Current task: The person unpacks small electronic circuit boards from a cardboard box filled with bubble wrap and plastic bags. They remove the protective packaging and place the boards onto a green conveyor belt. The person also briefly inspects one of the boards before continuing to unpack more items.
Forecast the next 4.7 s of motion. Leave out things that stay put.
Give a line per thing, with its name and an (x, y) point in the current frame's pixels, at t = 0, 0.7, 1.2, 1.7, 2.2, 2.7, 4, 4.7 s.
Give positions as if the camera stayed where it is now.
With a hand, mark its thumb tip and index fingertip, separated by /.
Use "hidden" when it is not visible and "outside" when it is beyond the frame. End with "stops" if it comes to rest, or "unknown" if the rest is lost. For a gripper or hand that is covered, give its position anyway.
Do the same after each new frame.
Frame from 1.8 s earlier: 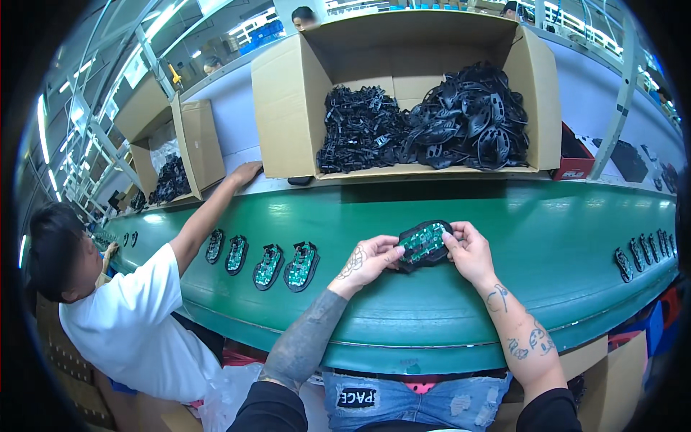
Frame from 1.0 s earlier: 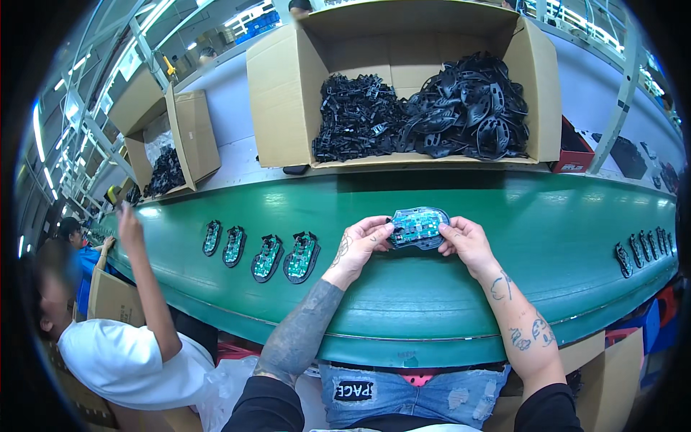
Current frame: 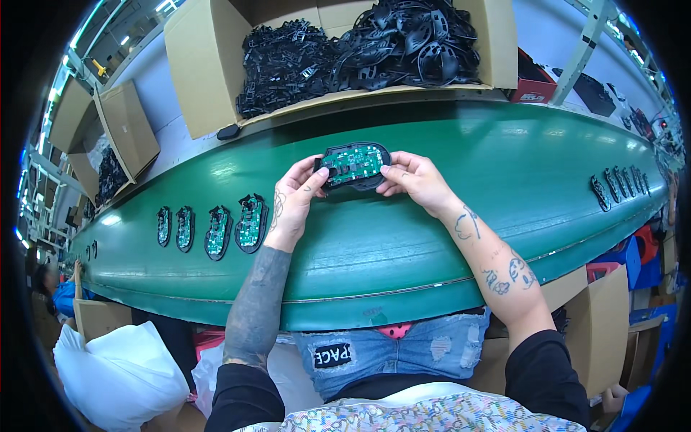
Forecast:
green circuit board in black base: (353, 165) (341, 179) (322, 183) (321, 172) (378, 213) (397, 218) (386, 207) hidden
newspaper sheet: hidden hidden (545, 394) (545, 394) (545, 394) (532, 391) (529, 381) (515, 372)
left hand: (324, 171)/(322, 157) (323, 180)/(307, 156) (340, 183)/(332, 153) (345, 185)/(343, 161) (429, 263)/(424, 242) (440, 269)/(437, 250) (433, 264)/(430, 242) (441, 263)/(440, 242)
right hand: (384, 168)/(376, 166) (370, 194)/(367, 200) (396, 216)/(407, 214) (493, 373)/(512, 372) (536, 387)/(550, 389) (530, 401)/(543, 407) (542, 380)/(555, 384) (534, 381)/(538, 393)

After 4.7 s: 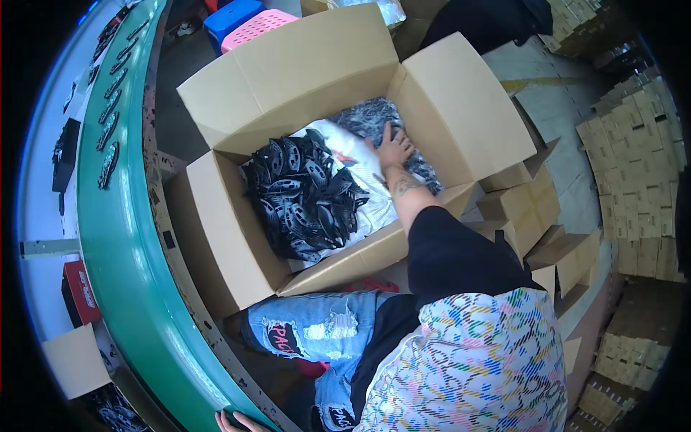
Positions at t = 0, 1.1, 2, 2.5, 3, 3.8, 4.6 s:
newspaper sheet: (358, 173) (366, 173) (331, 186) (326, 196) (326, 198) (327, 190) (325, 187)
crumpled clear plastic bags: hidden (375, 115) (376, 119) (382, 115) (375, 117) (383, 101) (395, 89)
left hand: (234, 414)/(222, 414) (230, 415)/(223, 415) (325, 211)/(324, 208) (323, 245)/(316, 223) (324, 247)/(314, 225) (325, 242)/(320, 228) (321, 225)/(312, 216)
right hand: (370, 140)/(389, 124) (382, 101)/(392, 105) (383, 98)/(393, 108) (385, 89)/(392, 96) (382, 94)/(388, 99) (381, 67)/(390, 71) (407, 47)/(415, 52)

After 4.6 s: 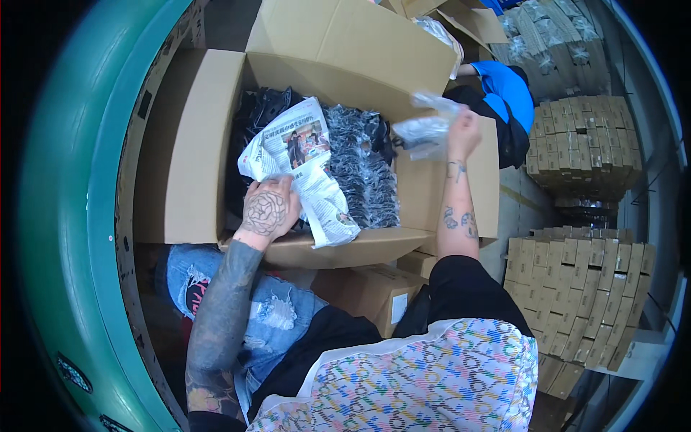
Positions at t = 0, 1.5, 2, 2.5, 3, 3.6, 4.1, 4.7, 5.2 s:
crumpled clear plastic bags: (425, 127) hidden hidden hidden (343, 211) (347, 191) (341, 206) (346, 208) (347, 202)
clear plastic bag: hidden (381, 135) (402, 124) (390, 153) (414, 134) (354, 177) hidden hidden hidden
clear plastic bag: hidden hidden hidden hidden hidden hidden (376, 135) (387, 131) (417, 120)
left hand: (296, 196)/(289, 183) (355, 234)/(331, 208) (351, 234)/(327, 213) (346, 231)/(329, 211) (343, 230)/(334, 215) (356, 195)/(345, 159) (326, 219)/(332, 199) (330, 225)/(336, 204) (340, 213)/(338, 184)
right hand: (462, 108)/(462, 115) (391, 129)/(392, 126) (424, 125)/(425, 127) (393, 125)/(397, 123) (431, 125)/(433, 126) (361, 160)/(355, 169) (383, 126)/(386, 125) (395, 128)/(398, 129) (431, 117)/(439, 115)

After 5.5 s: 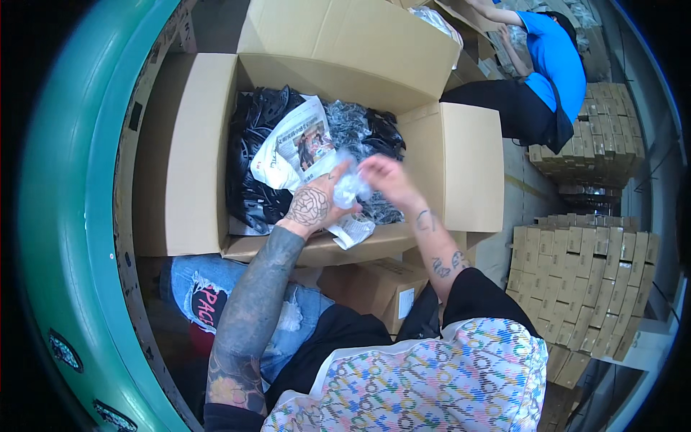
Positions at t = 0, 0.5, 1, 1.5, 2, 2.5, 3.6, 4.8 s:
crumpled clear plastic bags: (348, 191) (351, 205) (347, 204) (349, 206) (347, 205) (345, 202) (338, 191) (334, 181)
bunch of clear plastic bags: hidden (387, 169) (377, 162) (378, 159) (408, 137) (408, 122) (393, 131) (342, 178)
left hand: (354, 207)/(344, 163) (336, 214)/(342, 192) (333, 214)/(340, 193) (333, 214)/(340, 195) (333, 216)/(337, 193) (331, 211)/(335, 187) (340, 197)/(333, 184) (344, 191)/(332, 150)
right hand: (363, 173)/(360, 169) (394, 142)/(392, 146) (390, 148)/(397, 151) (397, 144)/(399, 150) (434, 122)/(436, 127) (430, 110)/(434, 115) (402, 127)/(413, 115) (346, 188)/(348, 183)

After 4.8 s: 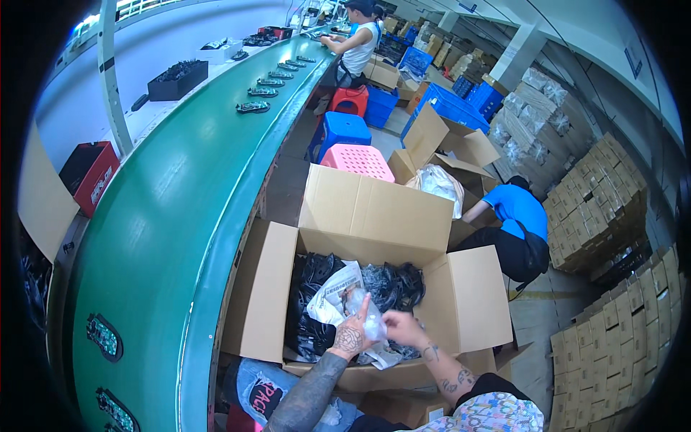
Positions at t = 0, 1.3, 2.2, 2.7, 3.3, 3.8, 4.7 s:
newspaper sheet: (337, 299) (348, 309) stops
crumpled clear plastic bags: (370, 323) (380, 337) stops
clear plastic bag: hidden (403, 330) (404, 321) (425, 296) (438, 277) (443, 275) hidden
left hand: (378, 331)/(369, 301) (375, 346)/(374, 338) (371, 347)/(371, 339) (375, 347)/(373, 334) (377, 347)/(373, 336) (379, 339)/(375, 321) (370, 343)/(370, 332)
right hand: (380, 329)/(381, 325) (412, 317)/(417, 316) (420, 307)/(423, 312) (446, 281)/(447, 289) (463, 261)/(461, 276) (462, 259)/(462, 273) (411, 315)/(412, 308)

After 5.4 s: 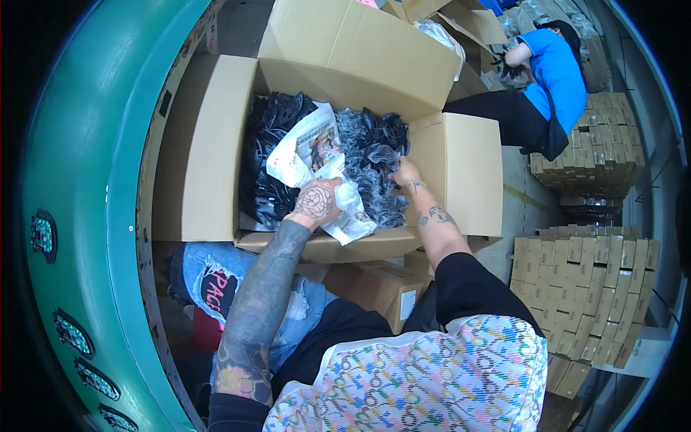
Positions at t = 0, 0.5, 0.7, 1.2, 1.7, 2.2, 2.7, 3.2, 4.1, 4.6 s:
crumpled clear plastic bags: (347, 195) (348, 196) (350, 194) (352, 187) (339, 173) (349, 198) (351, 197) (345, 196) (353, 197) (356, 192)
clear plastic bag: (383, 159) (399, 148) (414, 146) (387, 169) (348, 199) (404, 134) (435, 142) (356, 187) hidden hidden
left hand: (339, 203)/(338, 188) (346, 207)/(341, 182) (349, 207)/(347, 168) (358, 202)/(345, 149) (350, 181)/(348, 172) (350, 206)/(346, 193) (351, 208)/(352, 177) (347, 202)/(343, 196) (353, 207)/(349, 195) (353, 204)/(355, 167)
right hand: (390, 173)/(398, 162) (416, 143)/(421, 150) (432, 134)/(435, 139) (410, 148)/(403, 148) (366, 170)/(351, 159) (417, 136)/(426, 123) (459, 134)/(467, 128) (376, 163)/(372, 161) (436, 158)/(439, 160) (441, 151)/(446, 144)

